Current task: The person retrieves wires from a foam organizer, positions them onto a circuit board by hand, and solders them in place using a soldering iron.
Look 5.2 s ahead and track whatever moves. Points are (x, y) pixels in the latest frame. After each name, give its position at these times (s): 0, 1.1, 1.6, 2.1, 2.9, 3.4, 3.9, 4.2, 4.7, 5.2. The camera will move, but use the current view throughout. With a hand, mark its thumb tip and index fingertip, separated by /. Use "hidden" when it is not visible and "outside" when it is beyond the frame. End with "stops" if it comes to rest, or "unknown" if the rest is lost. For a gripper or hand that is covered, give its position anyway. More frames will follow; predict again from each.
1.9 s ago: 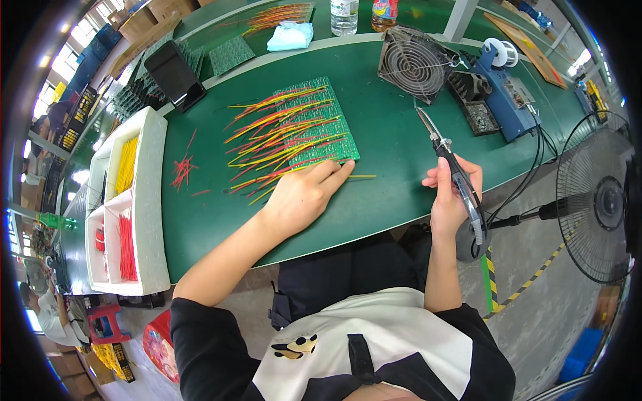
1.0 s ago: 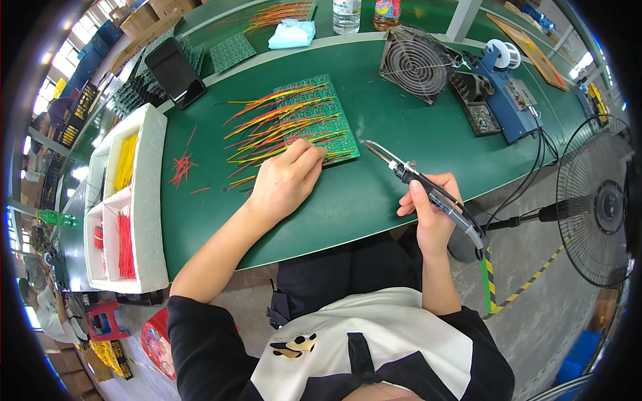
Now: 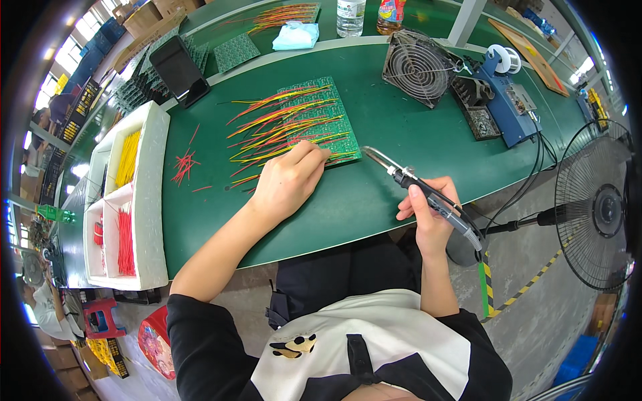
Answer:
soldering iron: (419, 187) hidden (432, 174) (466, 154) (468, 161) (469, 161) (468, 159) (466, 161) stops
green circuit board with attached wires: (319, 122) (319, 122) (319, 123) (322, 178) stops

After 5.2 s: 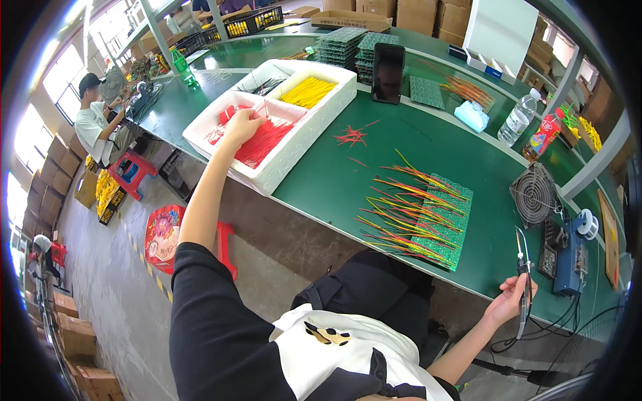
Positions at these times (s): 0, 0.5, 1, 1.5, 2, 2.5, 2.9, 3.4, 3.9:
soldering iron: (524, 273) (525, 272) (526, 263) (532, 259) (536, 265) (530, 261) (531, 263) (528, 264) (526, 262)
bunch of red wires: (257, 120) (251, 88) (229, 80) (321, 179) (265, 109) (285, 123) (329, 141) (393, 97) (453, 158)
left hand: (266, 123)/(262, 124) (256, 87)/(262, 97) (239, 80)/(249, 85) (319, 186)/(315, 180) (266, 116)/(260, 112) (295, 124)/(296, 132) (331, 151)/(334, 164) (400, 108)/(397, 113) (449, 172)/(446, 169)
right hand: (527, 277)/(523, 278) (525, 267)/(524, 270) (525, 256)/(526, 258) (532, 259)/(530, 262) (533, 260)/(531, 263) (528, 258)/(527, 260) (530, 260)/(528, 262) (528, 257)/(527, 261) (525, 256)/(525, 259)

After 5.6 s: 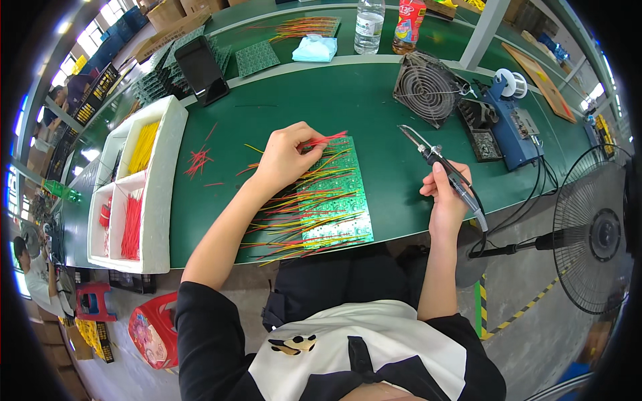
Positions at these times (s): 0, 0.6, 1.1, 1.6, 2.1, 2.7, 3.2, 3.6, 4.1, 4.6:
soldering iron: (443, 167) (429, 169) (419, 171) (411, 170) (410, 170) (410, 170) (420, 167) (443, 175) (448, 181) (445, 180)
bunch of red wires: (323, 139) (322, 138) (324, 141) (323, 142) (324, 143) (326, 142) (328, 141) (323, 127) (312, 119) (324, 158)
left hand: (323, 145)/(324, 140) (323, 145)/(326, 140) (321, 147)/(326, 141) (321, 146)/(326, 140) (321, 147)/(326, 141) (322, 146)/(327, 140) (322, 145)/(327, 140) (314, 133)/(320, 128) (310, 134)/(305, 131) (320, 171)/(318, 167)
right hand: (439, 163)/(441, 164) (424, 166)/(427, 167) (416, 168)/(419, 169) (406, 168)/(412, 172) unknown

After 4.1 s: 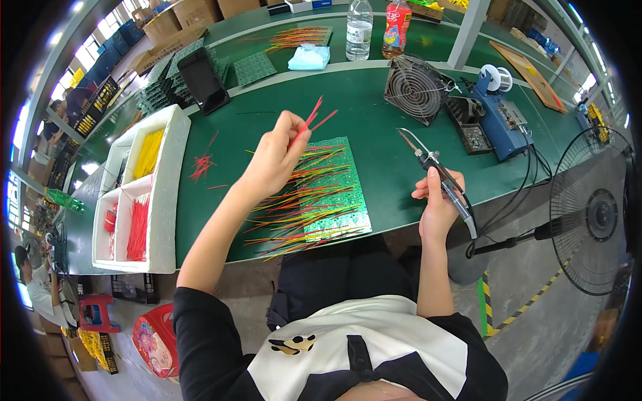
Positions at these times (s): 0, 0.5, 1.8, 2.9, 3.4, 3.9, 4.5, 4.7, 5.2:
soldering iron: (439, 173) (436, 173) (430, 176) (408, 186) (417, 181) (449, 169) (445, 174) (446, 174) (438, 173)
bunch of red wires: (309, 122) (322, 159) (322, 164) (326, 165) (325, 164) (311, 150) (351, 192) (346, 186) (331, 158)
left hand: (308, 136)/(302, 134) (318, 171)/(316, 167) (315, 167)/(317, 162) (317, 168)/(320, 163) (316, 168)/(320, 164) (301, 151)/(302, 149) (331, 198)/(341, 182) (325, 187)/(332, 168) (322, 166)/(322, 162)
right hand: (433, 169)/(437, 171) (428, 170)/(434, 170) (424, 174)/(428, 173) (402, 188)/(407, 186) (414, 182)/(418, 181) (444, 168)/(446, 170) (439, 171)/(445, 173) (440, 172)/(446, 172) (435, 171)/(437, 172)

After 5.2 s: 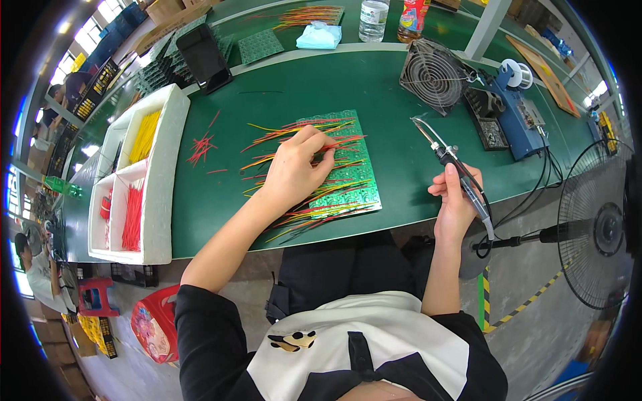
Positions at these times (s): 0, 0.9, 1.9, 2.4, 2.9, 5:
soldering iron: (455, 167) (446, 175) (424, 186) (421, 186) (434, 180) (424, 182)
bunch of red wires: (341, 143) (345, 154) stops
right hand: (452, 165)/(454, 165) (440, 172)/(445, 171) (422, 187)/(428, 186) (419, 187)/(425, 186) (433, 183)/(436, 182) (423, 185)/(428, 185)

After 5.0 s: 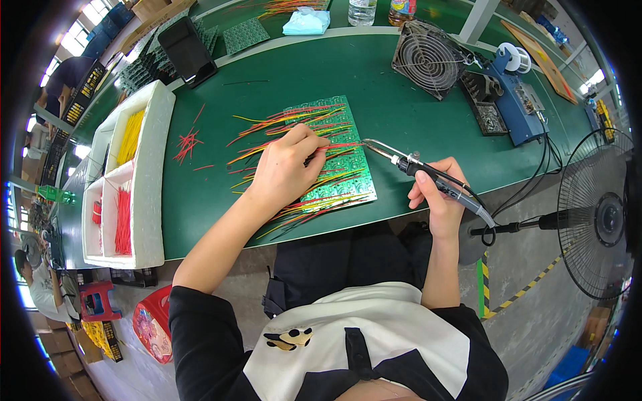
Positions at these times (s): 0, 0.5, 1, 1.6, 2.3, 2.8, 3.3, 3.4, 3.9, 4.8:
soldering iron: (421, 170) (427, 167) (440, 163) (426, 169) (420, 169) (420, 168) (427, 167) (428, 167) (436, 164) (442, 163)
right hand: (420, 173)/(426, 173) (425, 169)/(430, 170) (440, 164)/(441, 166) (424, 171)/(431, 171) (419, 172)/(425, 173) (419, 172)/(424, 172) (428, 167)/(432, 169) (428, 167)/(432, 169) (434, 165)/(438, 166) (439, 163)/(442, 163)

